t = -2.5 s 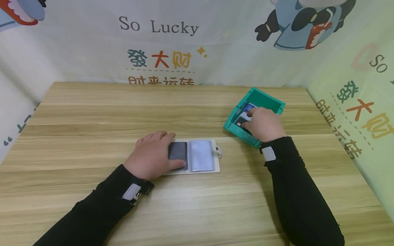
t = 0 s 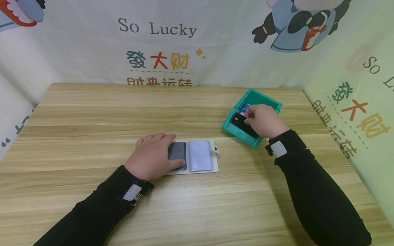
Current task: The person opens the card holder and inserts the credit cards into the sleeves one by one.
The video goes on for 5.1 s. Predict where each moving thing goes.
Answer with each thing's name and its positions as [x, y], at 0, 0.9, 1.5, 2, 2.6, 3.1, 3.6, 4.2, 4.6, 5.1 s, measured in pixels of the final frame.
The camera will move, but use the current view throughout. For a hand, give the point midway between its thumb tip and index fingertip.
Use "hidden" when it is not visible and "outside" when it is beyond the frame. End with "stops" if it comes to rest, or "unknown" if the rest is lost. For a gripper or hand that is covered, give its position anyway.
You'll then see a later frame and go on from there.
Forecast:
black credit card: [245, 125] [226, 120] [204, 132] [196, 138] [182, 142] [180, 150] [180, 153] [183, 154] [184, 154] [187, 154]
right hand: [238, 120] [224, 117] [204, 129] [198, 133] [201, 148] [201, 151] [202, 152] stops

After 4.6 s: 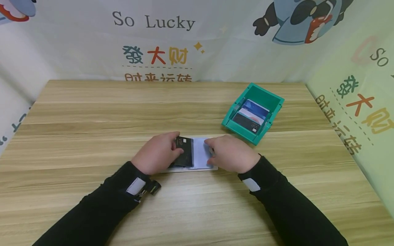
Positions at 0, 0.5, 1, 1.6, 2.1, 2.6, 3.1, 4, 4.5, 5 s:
black credit card: [183, 152] [185, 152] [190, 152] [195, 152] [197, 153] [198, 154] [199, 154] [199, 150] [200, 148] [181, 148]
left hand: [178, 141] [180, 140] [183, 142] [183, 142] [185, 142] [187, 143] [188, 143] [188, 141] [178, 143] [176, 140]
right hand: [201, 152] [201, 152] [201, 153] [201, 150] [201, 147] [201, 145] [201, 145] [195, 145] [194, 143] [183, 148]

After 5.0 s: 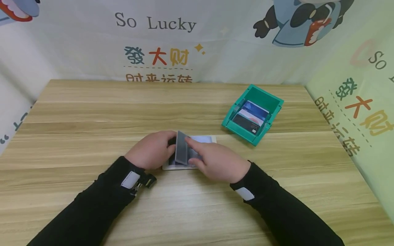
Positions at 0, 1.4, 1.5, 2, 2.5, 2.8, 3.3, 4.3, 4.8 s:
black credit card: [246, 124] [246, 124] [241, 120] [241, 120] [241, 120] [241, 120] [241, 119] [247, 117] [242, 112]
left hand: [177, 140] [175, 148] stops
right hand: [183, 148] [226, 121] [232, 119] [240, 125] [241, 125] [241, 123] [240, 121] [243, 113] [240, 108]

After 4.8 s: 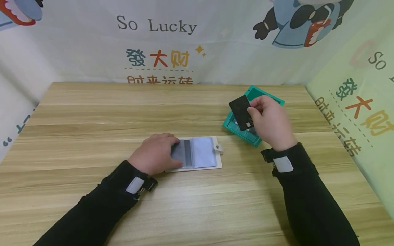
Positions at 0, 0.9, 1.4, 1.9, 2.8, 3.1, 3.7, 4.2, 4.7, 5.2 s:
black credit card: [243, 113] [202, 142] [196, 148] [194, 150] [193, 150] [192, 151] [190, 152] [184, 152] stops
right hand: [241, 109] [199, 134] [194, 141] [193, 143] [190, 150] [189, 151] [187, 151] [180, 154] [196, 135] [239, 120]

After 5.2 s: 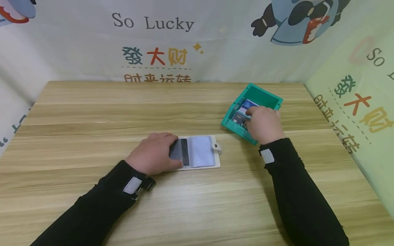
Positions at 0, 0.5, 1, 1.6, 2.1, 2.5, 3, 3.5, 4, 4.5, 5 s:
dark VIP card: [243, 121] [241, 120] [241, 120] [241, 119] [240, 119] [241, 119] [241, 119] [242, 118] [244, 118] [246, 110] [229, 112]
left hand: [177, 149] [177, 149] [177, 149] [177, 149] [177, 149] [177, 149] [177, 149] [177, 149] [177, 147] [177, 144] [177, 138]
right hand: [237, 119] [236, 122] [239, 124] [239, 121] [238, 121] [238, 123] [240, 121] [239, 117] [238, 112] [239, 103] [224, 105]

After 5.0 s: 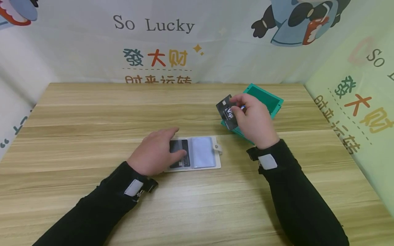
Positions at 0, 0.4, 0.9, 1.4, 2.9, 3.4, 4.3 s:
dark VIP card: [230, 113] [207, 124] [193, 132] [189, 138] [186, 151] [188, 151] [192, 152]
left hand: [178, 139] [181, 135] [181, 130] [180, 130] [180, 139] [181, 138] [183, 142]
right hand: [224, 106] [204, 117] [194, 126] [191, 131] [201, 144] stops

